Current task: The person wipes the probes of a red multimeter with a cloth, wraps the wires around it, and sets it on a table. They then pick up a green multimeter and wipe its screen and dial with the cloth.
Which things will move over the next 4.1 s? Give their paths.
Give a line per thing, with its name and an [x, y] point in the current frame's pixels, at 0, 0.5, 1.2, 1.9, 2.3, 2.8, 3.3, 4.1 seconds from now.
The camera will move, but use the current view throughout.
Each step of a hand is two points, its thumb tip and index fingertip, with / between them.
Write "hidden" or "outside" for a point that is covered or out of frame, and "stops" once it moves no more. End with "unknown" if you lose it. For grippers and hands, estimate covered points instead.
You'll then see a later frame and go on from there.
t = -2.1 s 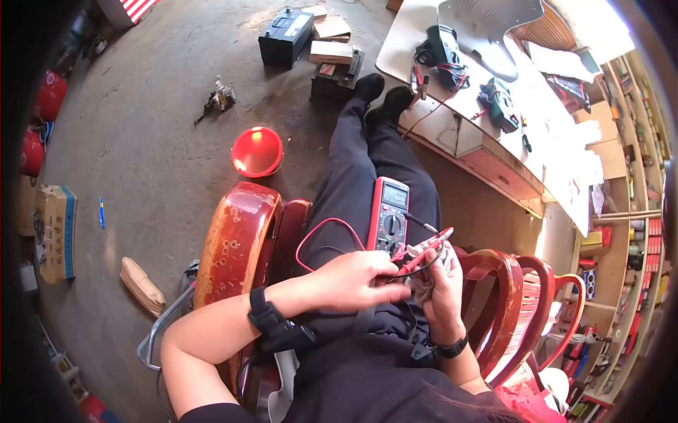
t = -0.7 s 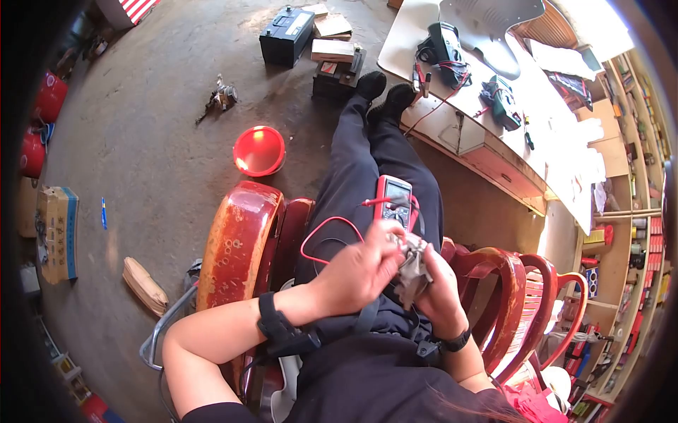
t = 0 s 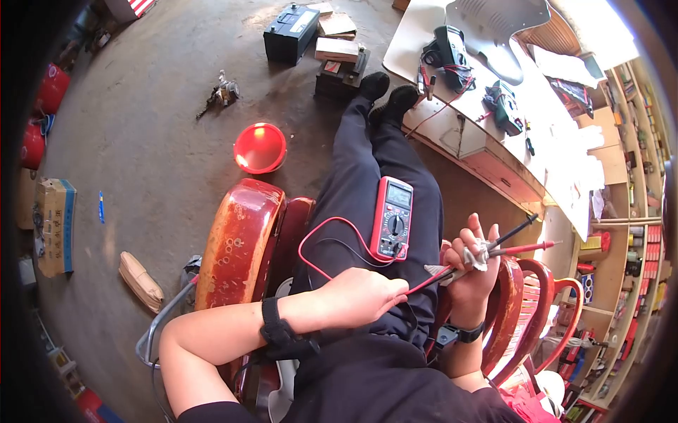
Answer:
grey cloth: [468, 261] [396, 288] [426, 255] [425, 267] [445, 259] [455, 258] [445, 262] [441, 262]
red test probe: [523, 249] [402, 227] [407, 232] [455, 241] [446, 246] [442, 249] [436, 253] [427, 259]
black test probe: [509, 235] [386, 230] [397, 235] [407, 241] [405, 240] [407, 244] [409, 251] [402, 242]
left hand: [402, 302]/[393, 298] [414, 272]/[413, 243] [409, 242]/[409, 257] [408, 258]/[410, 272] [407, 260]/[405, 274] [407, 264]/[403, 270] [415, 268]/[407, 282] [408, 269]/[400, 273]
right hand: [498, 225]/[475, 216] [419, 246]/[389, 234] [452, 231]/[425, 224] [419, 261]/[417, 241] [452, 244]/[453, 226] [464, 240]/[465, 225] [449, 247]/[449, 233] [448, 248]/[449, 236]

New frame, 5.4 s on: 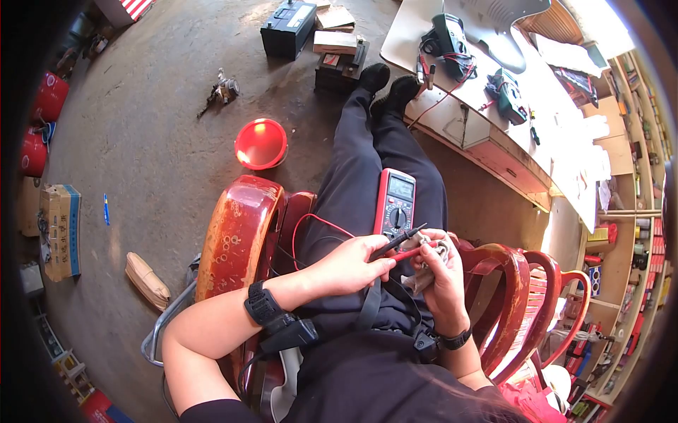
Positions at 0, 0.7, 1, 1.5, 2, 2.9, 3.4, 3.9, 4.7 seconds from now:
grey cloth: hidden [426, 265] [423, 265] [420, 266] [417, 267] [415, 260] [452, 256] [396, 275] [406, 274]
red test probe: [409, 254] [405, 254] [402, 253] [396, 257] [392, 257] [399, 260] [380, 190] [374, 181] [375, 186]
black test probe: [397, 241] [399, 243] [399, 238] [396, 246] [392, 246] [369, 264] [353, 276] [349, 287] [352, 296]
left hand: [396, 264]/[397, 262] [394, 263]/[409, 247] [390, 262]/[401, 244] [394, 276]/[404, 246] [391, 275]/[396, 249] [400, 276]/[390, 284] [382, 209]/[382, 226] [376, 199]/[378, 217] [377, 203]/[381, 219]

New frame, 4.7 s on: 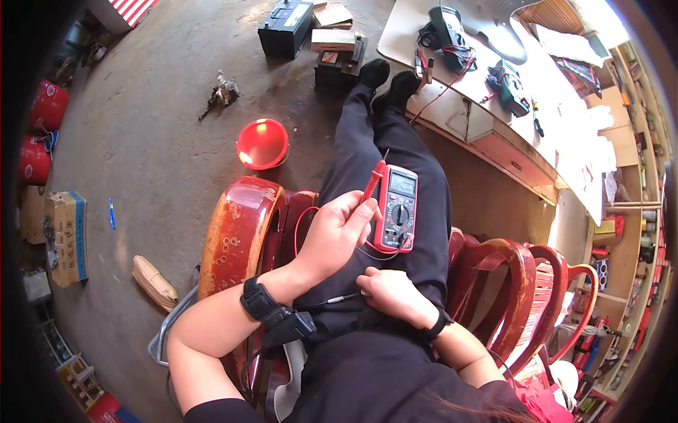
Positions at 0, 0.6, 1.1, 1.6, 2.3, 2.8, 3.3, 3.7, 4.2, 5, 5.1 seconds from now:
grey cloth: [408, 272] [416, 271] [419, 268] [423, 257] [410, 254] [391, 255] [411, 251] [410, 249] [413, 245] hidden hidden
red test probe: [372, 184] [378, 197] [400, 221] [394, 251] [392, 253] [389, 260] [390, 245] [393, 240] [392, 240] [394, 248] [391, 252]
black test probe: [353, 295] [389, 269] [399, 265] [397, 257] hidden hidden [388, 254] [390, 250] [393, 248] hidden hidden
left hand: [374, 201]/[379, 217] [378, 212]/[386, 224] [396, 235]/[392, 248] [393, 271]/[384, 265] [381, 273]/[369, 266] [368, 282]/[357, 271] [380, 266]/[369, 256] [389, 256]/[381, 251] [388, 256]/[377, 253] [383, 266]/[370, 257] [379, 270]/[367, 259]
right hand: [369, 296]/[370, 287] [405, 277]/[407, 266] [408, 272]/[410, 260] [409, 257]/[413, 243] [398, 254]/[395, 234] [385, 261]/[379, 243] [397, 247]/[394, 237] [398, 240]/[392, 232] [403, 235]/[398, 230] [392, 246]/[388, 238] [387, 248]/[383, 240]

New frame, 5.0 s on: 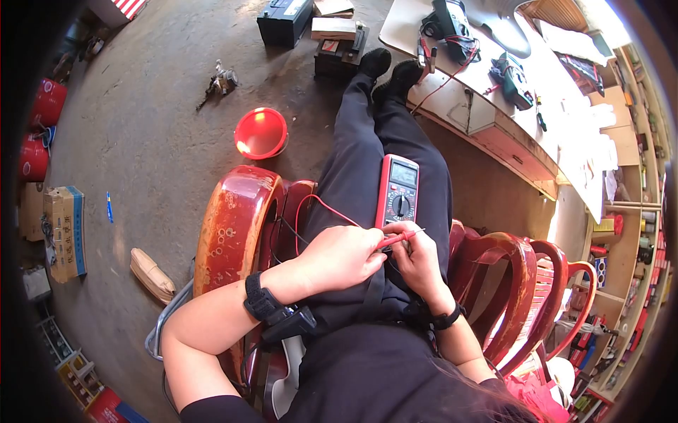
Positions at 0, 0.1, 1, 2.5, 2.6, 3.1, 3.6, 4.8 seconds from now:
red test probe: [395, 240] [392, 244] [387, 253] [397, 233] [397, 233] [396, 239] [387, 248] [405, 241]
black test probe: hidden hidden hidden [391, 245] [391, 244] hidden hidden [386, 272]
left hand: [384, 259]/[371, 249] [380, 262]/[368, 251] [366, 269]/[358, 260] [387, 256]/[383, 240] [387, 254]/[382, 240] [382, 259]/[376, 245] [364, 267]/[365, 253] [398, 258]/[401, 263]
right hand: [393, 238]/[388, 230] [388, 240]/[384, 232] [376, 242]/[375, 238] [399, 234]/[397, 225] [400, 233]/[397, 225] [392, 241]/[389, 231] [377, 252]/[372, 241] [395, 236]/[394, 234]

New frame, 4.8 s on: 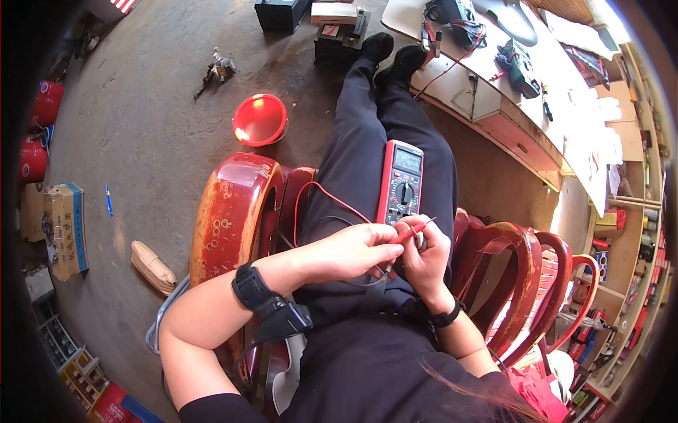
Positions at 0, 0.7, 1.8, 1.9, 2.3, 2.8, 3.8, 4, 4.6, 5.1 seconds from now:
red multimeter: [402, 184] [402, 184] [396, 180] [396, 179] [397, 179] [389, 177] [502, 215] [547, 189] [445, 254] [416, 206]
grey cloth: [418, 239] [419, 217] [410, 211] [410, 210] [411, 204] [405, 191] [485, 220] [504, 228] [485, 233] [465, 239]
red test probe: [410, 232] [394, 211] [403, 230] [403, 228] [398, 214] [394, 205] [381, 218] [376, 219] hidden hidden
black test probe: [390, 263] [401, 222] [408, 200] [407, 198] hidden hidden hidden hidden hidden hidden
left hand: [402, 249]/[406, 255] [399, 224]/[398, 228] [394, 246]/[384, 236] [395, 244]/[385, 235] [396, 229]/[383, 226] [397, 218]/[382, 220] [412, 270]/[415, 251] [414, 245]/[410, 267] [410, 225]/[403, 235] [403, 234]/[405, 221]
right hand: [399, 226]/[398, 224] [408, 203]/[404, 194] [391, 212]/[408, 183] [390, 215]/[413, 178] [387, 217]/[412, 171] [389, 195]/[398, 177] [522, 225]/[499, 207] [543, 212]/[542, 202] [463, 264]/[435, 233] [439, 222]/[453, 193]

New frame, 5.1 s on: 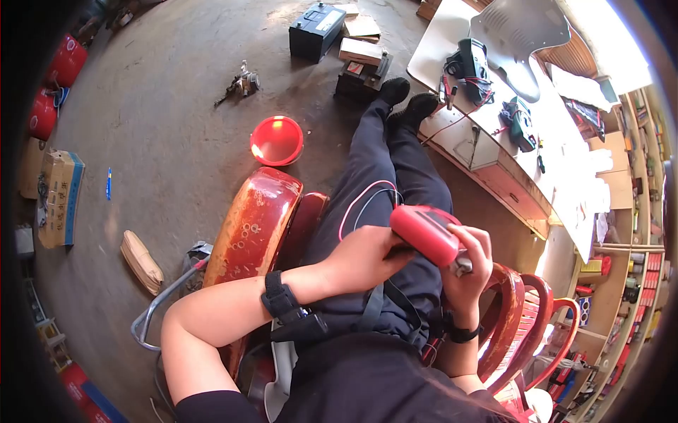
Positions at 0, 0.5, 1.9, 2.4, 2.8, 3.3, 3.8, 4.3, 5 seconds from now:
red multimeter: [427, 235] [418, 272] [481, 244] [465, 227] [459, 222] [450, 224] [443, 225] [442, 212] [410, 213]
grey cloth: [462, 265] hidden [435, 289] [447, 278] [435, 279] [447, 282] [448, 283] [435, 279] [408, 273]
red test probe: hidden hidden [418, 245] [424, 223] [428, 203] [438, 203] [437, 204] [413, 196] [384, 212]
black test probe: hidden hidden [414, 240] [416, 228] [417, 218] [418, 203] [420, 201] [397, 217] [378, 214]
left hand: [413, 257]/[415, 247] [422, 258]/[404, 263] [422, 257]/[414, 251] [418, 262]/[414, 248] [418, 226]/[414, 242] [413, 216]/[406, 243] [414, 221]/[408, 241] [415, 229]/[409, 235] [395, 226]/[393, 233]
right hand: [441, 251]/[456, 228] [444, 271]/[418, 252] [495, 248]/[483, 233] [472, 254]/[476, 239] [457, 255]/[461, 239] [503, 278]/[455, 245] [489, 267]/[447, 245] [458, 268]/[435, 246] [436, 243]/[414, 237]

